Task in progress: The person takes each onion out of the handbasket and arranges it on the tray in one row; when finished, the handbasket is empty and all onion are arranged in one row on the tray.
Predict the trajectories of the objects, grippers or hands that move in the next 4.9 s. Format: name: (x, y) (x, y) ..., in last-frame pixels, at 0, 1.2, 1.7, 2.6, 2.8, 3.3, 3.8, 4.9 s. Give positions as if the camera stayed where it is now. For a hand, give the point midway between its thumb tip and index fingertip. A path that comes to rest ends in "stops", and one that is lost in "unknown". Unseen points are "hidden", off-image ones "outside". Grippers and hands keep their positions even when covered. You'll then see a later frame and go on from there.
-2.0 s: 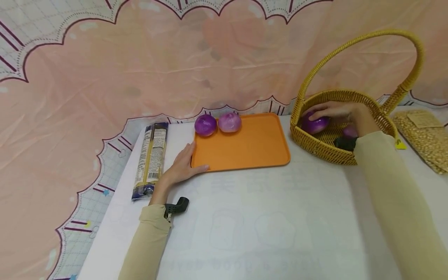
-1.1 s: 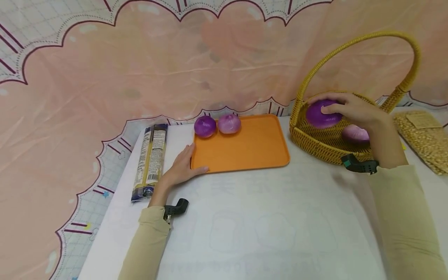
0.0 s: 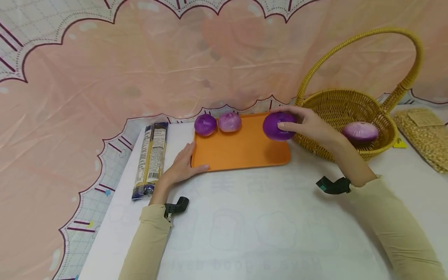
dark purple onion: (279, 126) (253, 112) (252, 117) stops
right hand: (270, 117) (245, 104) (244, 109) stops

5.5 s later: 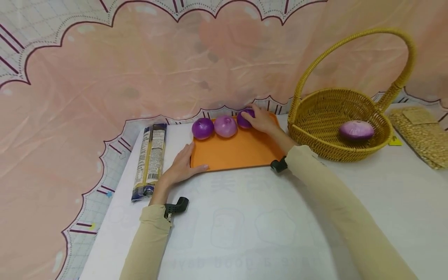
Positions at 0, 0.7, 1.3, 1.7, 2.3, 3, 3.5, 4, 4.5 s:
right hand: (240, 109) (260, 112) (292, 98) (302, 91) (312, 102) (328, 114) (335, 119) (338, 122) (335, 126)

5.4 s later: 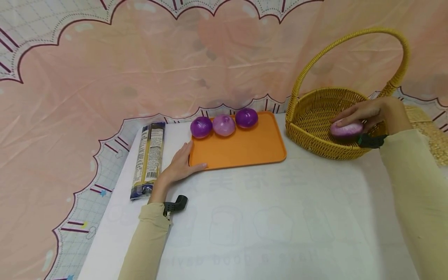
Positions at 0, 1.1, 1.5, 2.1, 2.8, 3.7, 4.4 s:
pale purple onion: (346, 131) (344, 129) (341, 118) (313, 122) (261, 118) (264, 111) (265, 112)
right hand: (330, 122) (327, 121) (325, 113) (301, 115) (251, 109) (260, 101) (260, 103)

